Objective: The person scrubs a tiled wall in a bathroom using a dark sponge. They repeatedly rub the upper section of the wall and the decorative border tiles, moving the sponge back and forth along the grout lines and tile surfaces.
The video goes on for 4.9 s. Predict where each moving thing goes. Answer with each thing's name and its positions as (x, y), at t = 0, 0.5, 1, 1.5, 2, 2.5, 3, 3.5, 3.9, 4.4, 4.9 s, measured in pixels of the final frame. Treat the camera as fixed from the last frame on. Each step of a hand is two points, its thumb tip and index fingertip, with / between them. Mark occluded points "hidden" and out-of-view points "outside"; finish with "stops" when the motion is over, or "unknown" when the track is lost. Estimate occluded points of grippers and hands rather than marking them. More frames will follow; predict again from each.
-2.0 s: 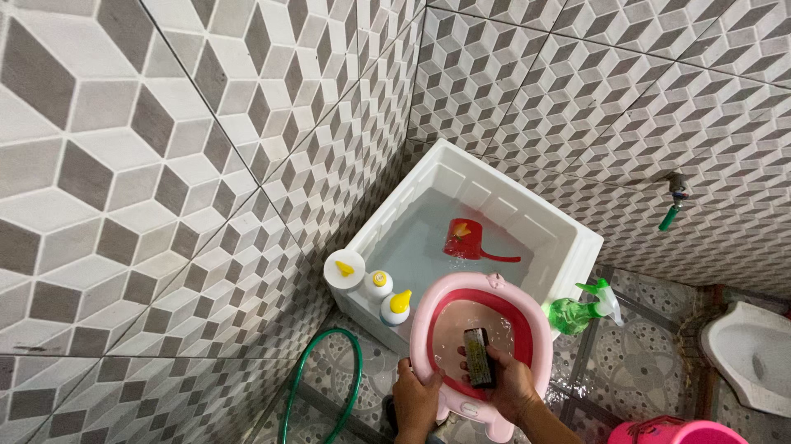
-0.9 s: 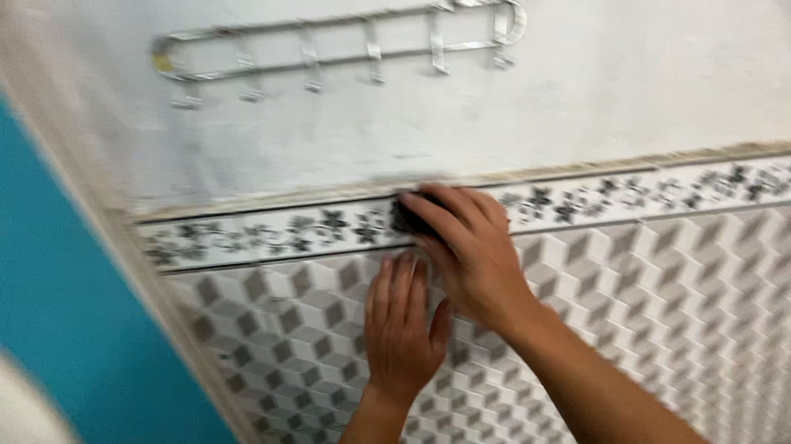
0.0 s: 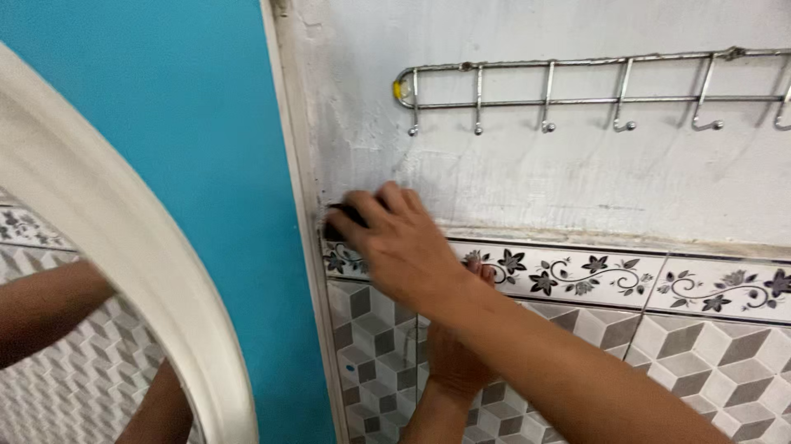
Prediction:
black sponge: (352, 222) (417, 210) (618, 233) outside outside outside outside outside outside outside (730, 244)
left hand: (517, 317)/(491, 274) (589, 345)/(588, 300) (688, 347)/(656, 300) outside/(783, 309) outside/(785, 327) outside/(784, 323) outside outside/(779, 338) outside/(770, 335) outside (749, 398)/(752, 347)
right hand: (384, 236)/(344, 217) (422, 218)/(396, 194) (613, 260)/(591, 224) outside outside outside outside outside outside (789, 276)/outside (674, 254)/(696, 238)

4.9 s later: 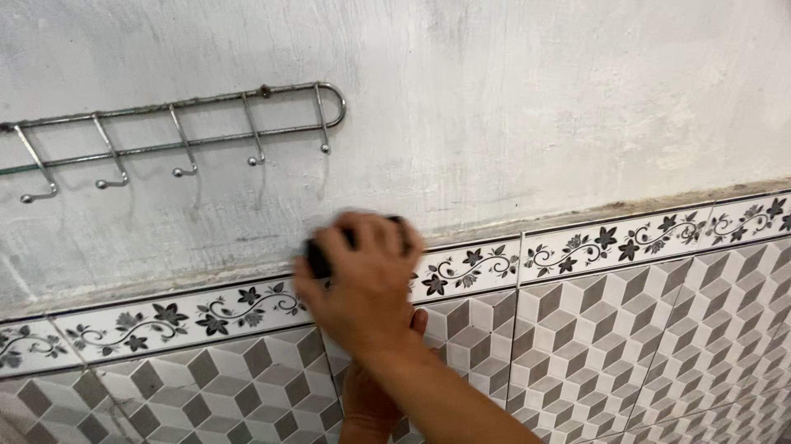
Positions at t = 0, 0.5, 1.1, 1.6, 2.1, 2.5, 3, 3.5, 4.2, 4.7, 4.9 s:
black sponge: (352, 247) (286, 254) (159, 278) (297, 256) (353, 253) (385, 245) (547, 221) (604, 204) outside outside (755, 178)
left hand: (431, 355)/(424, 314) (318, 371)/(295, 335) (328, 380)/(311, 341) (329, 374)/(314, 340) (394, 369)/(375, 329) (508, 337)/(503, 299) (568, 309)/(552, 277) (633, 300)/(622, 269) (664, 286)/(647, 253) (753, 271)/(748, 235) (752, 268)/(746, 233)
right hand: (309, 270)/(326, 249) (241, 275)/(261, 256) (72, 316)/(117, 279) (226, 273)/(255, 243) (316, 278)/(330, 254) (349, 274)/(361, 251) (516, 256)/(526, 234) (577, 231)/(587, 212) (775, 165)/(784, 156) outside (734, 184)/(743, 174)

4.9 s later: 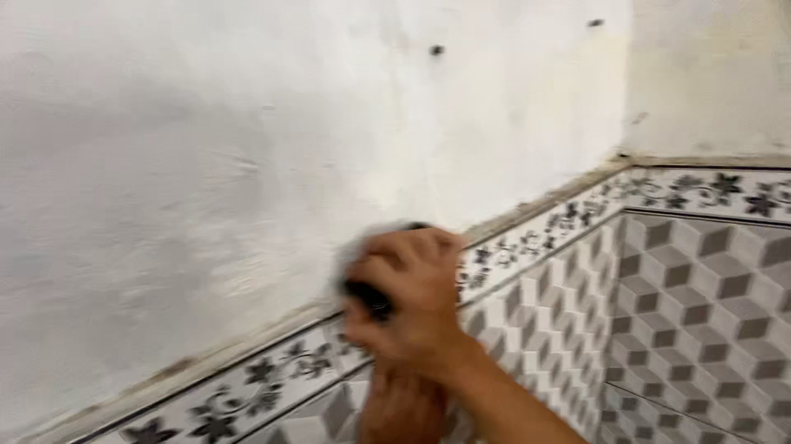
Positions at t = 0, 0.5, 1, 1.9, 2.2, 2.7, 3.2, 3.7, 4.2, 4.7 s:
black sponge: (386, 277) (496, 227) (538, 200) (574, 176) (559, 193) (278, 354) outside hidden hidden hidden
left hand: (455, 370)/(435, 326) (461, 358)/(438, 318) (460, 363)/(436, 318) (450, 367)/(434, 323) (455, 372)/(441, 323) outside outside outside outside outside
right hand: (364, 294)/(370, 276) (465, 234)/(462, 222) (509, 202)/(511, 189) (552, 188)/(558, 173) (542, 190)/(552, 190) (235, 347)/(264, 322) outside unknown

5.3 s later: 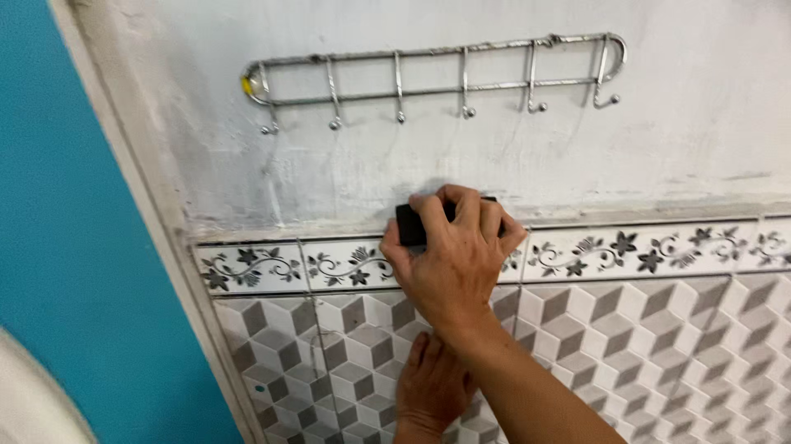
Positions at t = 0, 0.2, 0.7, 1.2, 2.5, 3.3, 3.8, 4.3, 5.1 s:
black sponge: (442, 220) (313, 227) (326, 203) (417, 243) (629, 213) (699, 220) outside outside outside
left hand: (489, 367)/(477, 326) (489, 367)/(477, 328) (407, 345)/(397, 309) (399, 352)/(391, 313) (523, 256)/(513, 231) (534, 236)/(526, 224) (637, 246)/(624, 218) (641, 242)/(627, 220) (623, 242)/(618, 219)
right hand: (385, 214)/(408, 199) (252, 256)/(276, 217) (276, 233)/(268, 183) (388, 262)/(378, 228) (585, 236)/(588, 197) (663, 230)/(682, 199) outside (749, 216)/(790, 194) (762, 229)/(768, 204)

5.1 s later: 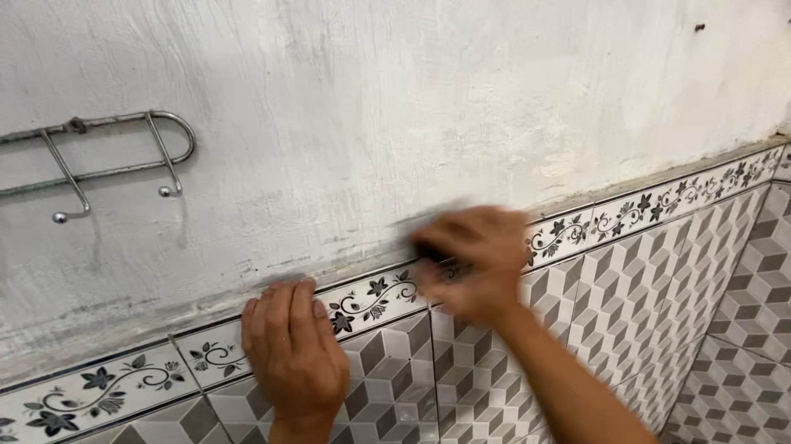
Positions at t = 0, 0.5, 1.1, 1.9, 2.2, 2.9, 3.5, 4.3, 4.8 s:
black sponge: (442, 244) (529, 223) (565, 213) (531, 212) (571, 200) (668, 169) (708, 160) (521, 213) (334, 280)
left hand: (317, 306)/(304, 284) (375, 287)/(363, 263) (432, 281)/(408, 254) (474, 261)/(446, 239) (525, 245)/(499, 216) (535, 240)/(506, 210) (539, 237)/(507, 208) (413, 296)/(387, 261) (188, 361)/(144, 342)
right hand: (420, 266)/(420, 241) (478, 234)/(488, 211) (532, 220)/(529, 196) (509, 242)/(515, 213) (549, 213)/(552, 190) (656, 169)/(650, 156) (701, 150)/(696, 135) (503, 221)/(509, 198) (297, 293)/(315, 264)

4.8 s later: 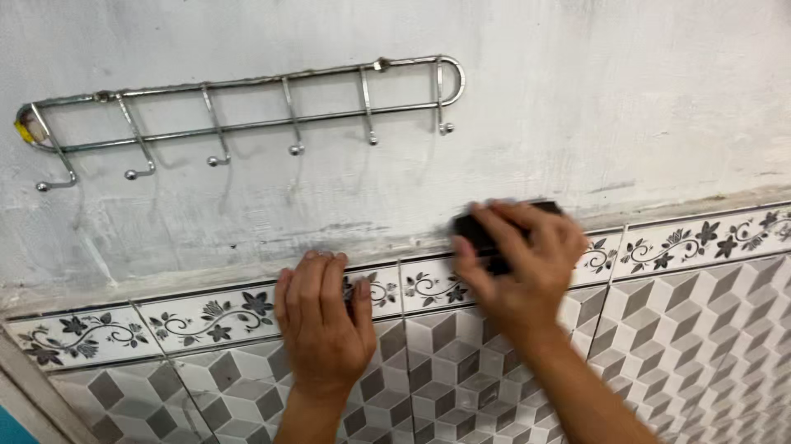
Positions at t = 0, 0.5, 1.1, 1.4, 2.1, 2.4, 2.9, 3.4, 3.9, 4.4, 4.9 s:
black sponge: (501, 232) (324, 249) (79, 296) (43, 312) (318, 258) (490, 228) (636, 201) (717, 189) (764, 183) outside outside
left hand: (364, 282)/(339, 258) (222, 313)/(182, 289) (167, 343)/(68, 347) (182, 363)/(178, 323) (271, 316)/(240, 278) (340, 284)/(291, 256) (506, 253)/(471, 222) (598, 248)/(568, 214) (658, 239)/(633, 203) (670, 232)/(643, 196) (683, 240)/(647, 200)
right hand: (462, 240)/(483, 214) (281, 258)/(302, 227) outside/(40, 276) outside/(9, 309) (292, 288)/(302, 254) (448, 216)/(463, 202) (599, 187)/(610, 177) (672, 189)/(689, 175) (729, 180)/(738, 168) (779, 178)/outside outside

